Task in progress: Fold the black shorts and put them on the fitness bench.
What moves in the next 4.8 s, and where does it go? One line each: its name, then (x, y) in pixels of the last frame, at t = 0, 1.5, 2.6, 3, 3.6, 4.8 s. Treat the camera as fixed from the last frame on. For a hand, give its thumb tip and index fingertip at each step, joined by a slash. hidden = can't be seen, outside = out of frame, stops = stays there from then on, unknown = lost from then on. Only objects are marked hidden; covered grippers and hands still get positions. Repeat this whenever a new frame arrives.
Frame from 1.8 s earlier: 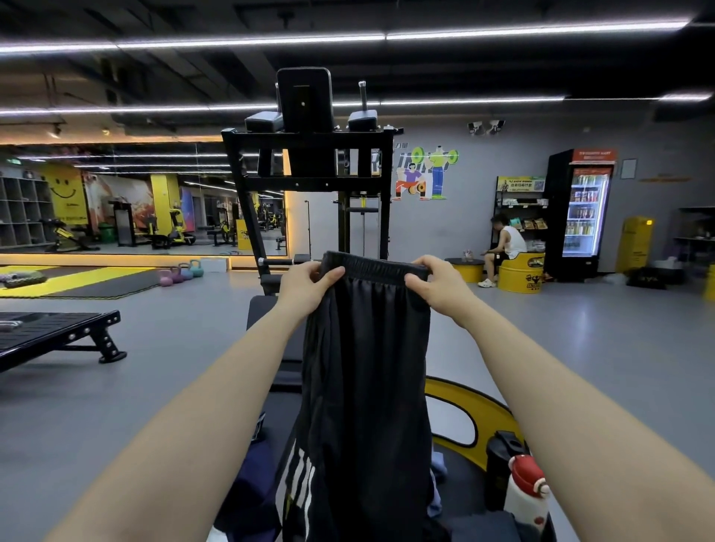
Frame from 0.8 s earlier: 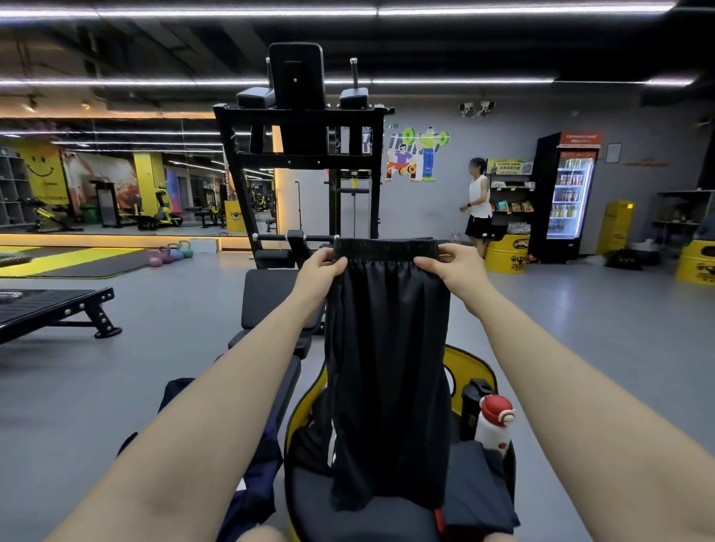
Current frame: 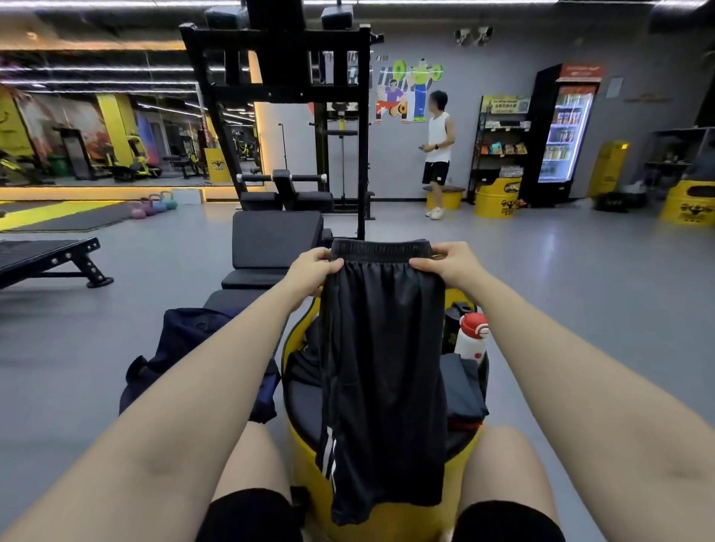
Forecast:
dark gray shorts with white stripes: (382, 380) (355, 366) stops
left hand: (341, 259)/(342, 259) (329, 298)/(325, 298) (340, 370)/(345, 351) (330, 431)/(337, 409) (322, 432)/(323, 420) (312, 415)/(304, 411)
right hand: (408, 261)/(410, 255) (364, 295)/(368, 295) (365, 362)/(364, 349) (380, 419)/(375, 399) (390, 436)/(390, 427) (403, 406)/(412, 393)

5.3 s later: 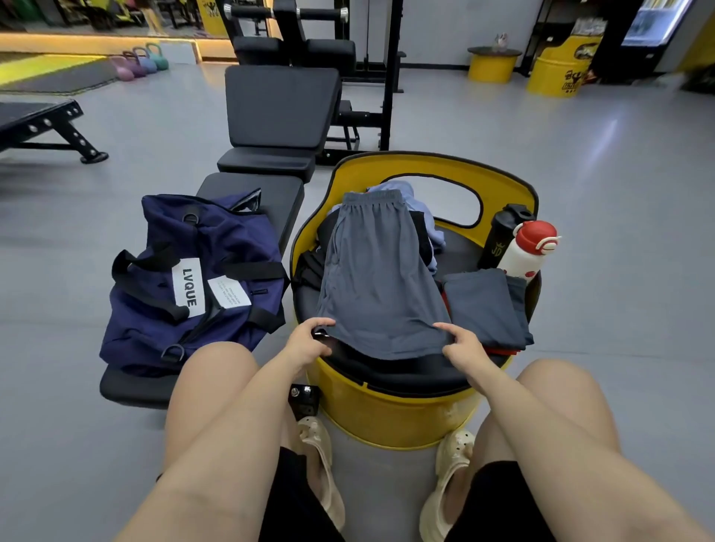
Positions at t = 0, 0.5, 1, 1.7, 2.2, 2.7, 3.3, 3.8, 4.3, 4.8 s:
dark gray shorts with white stripes: (380, 279) (379, 300) (376, 330) (380, 355) (374, 337) (374, 324) stops
left hand: (327, 355)/(335, 327) (315, 352)/(320, 346) (310, 366)/(313, 366) (321, 348)/(320, 343) (314, 298)/(309, 306) (310, 279)/(312, 299) (324, 294)/(321, 289) (316, 276)/(316, 281) (364, 319)/(357, 295) (345, 314)/(338, 293)
right hand: (450, 351)/(434, 327) (446, 363)/(441, 348) (441, 381)/(441, 374) (436, 353)/(435, 345) (425, 299)/(431, 320) (420, 273)/(429, 297) (407, 288)/(403, 275) (409, 273)/(416, 270) (380, 313)/(382, 296) (394, 319)/(401, 298)

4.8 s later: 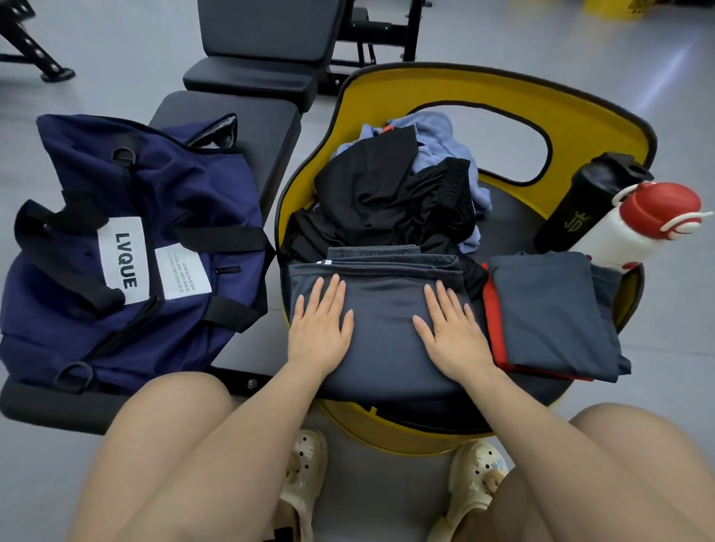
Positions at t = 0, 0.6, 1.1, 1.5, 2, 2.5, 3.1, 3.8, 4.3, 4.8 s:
dark gray shorts with white stripes: (387, 326) (383, 323) (373, 326) (376, 326) (388, 332) (394, 337) (389, 356) (370, 366) (370, 330) (395, 189)
left hand: (349, 306)/(340, 274) (352, 297)/(346, 264) (309, 307)/(289, 286) (324, 343)/(298, 345) (355, 346)/(352, 321) (408, 285)/(410, 255) (402, 277)/(383, 251) (346, 305)/(332, 307) (340, 247)/(330, 244) (337, 116)/(325, 116)
right hand: (417, 317)/(429, 285) (401, 307)/(407, 272) (387, 320)/(400, 282) (395, 360)/(394, 313) (415, 373)/(416, 325) (440, 334)/(453, 295) (428, 319)/(441, 284) (430, 331)/(440, 331) (444, 264)/(446, 259) (487, 108)/(479, 99)

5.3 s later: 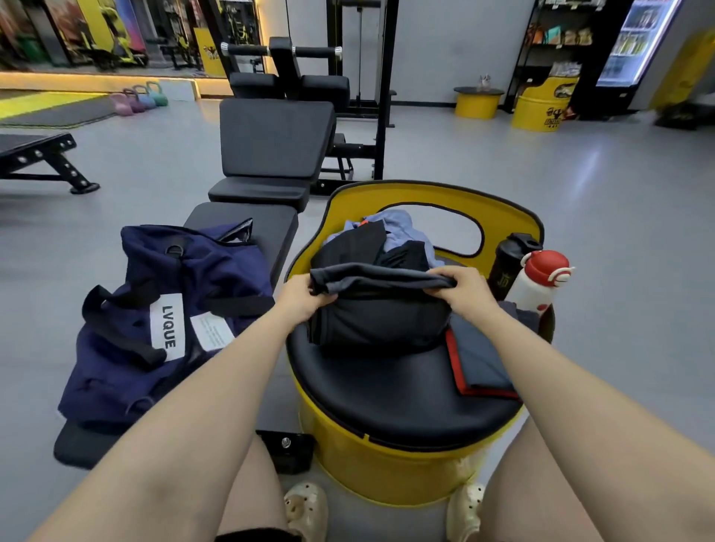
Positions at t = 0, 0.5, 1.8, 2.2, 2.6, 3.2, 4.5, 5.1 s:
dark gray shorts with white stripes: (380, 304) (381, 372) (362, 374) (362, 374) (364, 377) (390, 367) (386, 364) (396, 361)
left hand: (336, 294)/(328, 284) (334, 407)/(333, 403) (309, 356)/(301, 366) (360, 379)/(359, 368) (359, 374)/(356, 347) (387, 359)/(387, 331) (376, 358)/(375, 332) (383, 304)/(385, 282)
right hand: (426, 290)/(420, 279) (440, 394)/(428, 383) (398, 337)/(412, 341) (368, 364)/(365, 357) (379, 373)/(383, 347) (408, 368)/(419, 357) (398, 361)/(397, 333) (421, 299)/(428, 284)

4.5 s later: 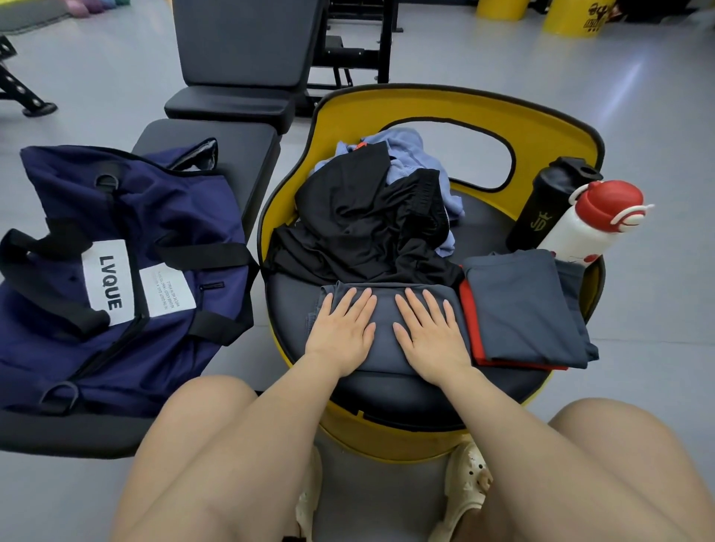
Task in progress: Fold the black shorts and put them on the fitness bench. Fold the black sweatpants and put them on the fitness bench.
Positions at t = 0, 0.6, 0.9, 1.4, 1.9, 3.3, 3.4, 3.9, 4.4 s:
dark gray shorts with white stripes: (385, 329) (404, 298) stops
black shorts with red stripes: (363, 224) (363, 224) (374, 229) (395, 237) (383, 192) outside outside outside outside
left hand: (374, 319)/(373, 287) (383, 253)/(387, 224) (412, 192)/(419, 170) (426, 181)/(434, 170) (413, 54)/(411, 52) unknown
right hand: (400, 326)/(400, 289) (432, 246)/(442, 226) (431, 209)/(441, 200) (428, 192)/(429, 191) (399, 98)/(429, 84) unknown

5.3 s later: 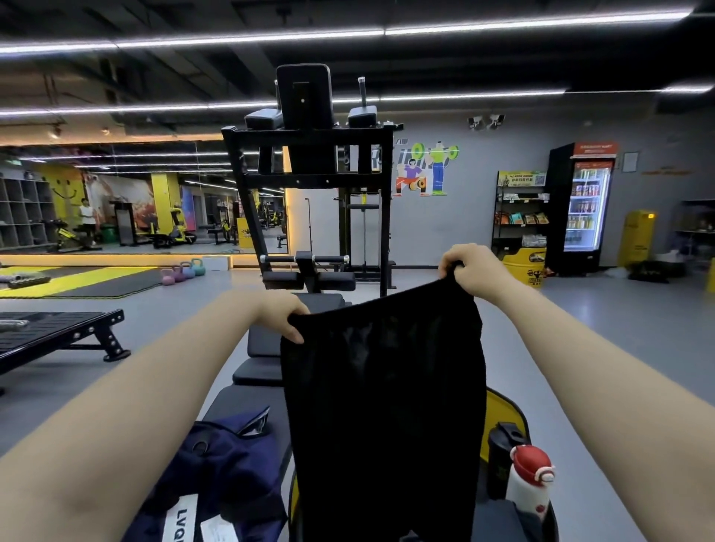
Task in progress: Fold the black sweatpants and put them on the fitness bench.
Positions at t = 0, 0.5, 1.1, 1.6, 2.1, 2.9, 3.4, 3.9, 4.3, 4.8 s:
black shorts with red stripes: (385, 416) (342, 411) (362, 410) (296, 393) (331, 395) (378, 380) (376, 384) (385, 347) (385, 366) (382, 384)
left hand: (303, 337)/(307, 333) (283, 299)/(287, 291) (271, 277)/(273, 277) (287, 268)/(297, 266) (299, 258)/(305, 260) (306, 277)/(306, 265) (301, 274)/(299, 269) (308, 228)/(313, 218) (355, 253)/(369, 260) (375, 253)/(369, 257)
right hand: (466, 269)/(442, 280) (459, 301)/(440, 315) (427, 315)/(435, 324) (387, 348)/(404, 356) (361, 369)/(367, 376) (443, 268)/(451, 267) (451, 265)/(452, 257) (462, 238)/(459, 228) (413, 238)/(407, 225) (386, 261)/(382, 250)

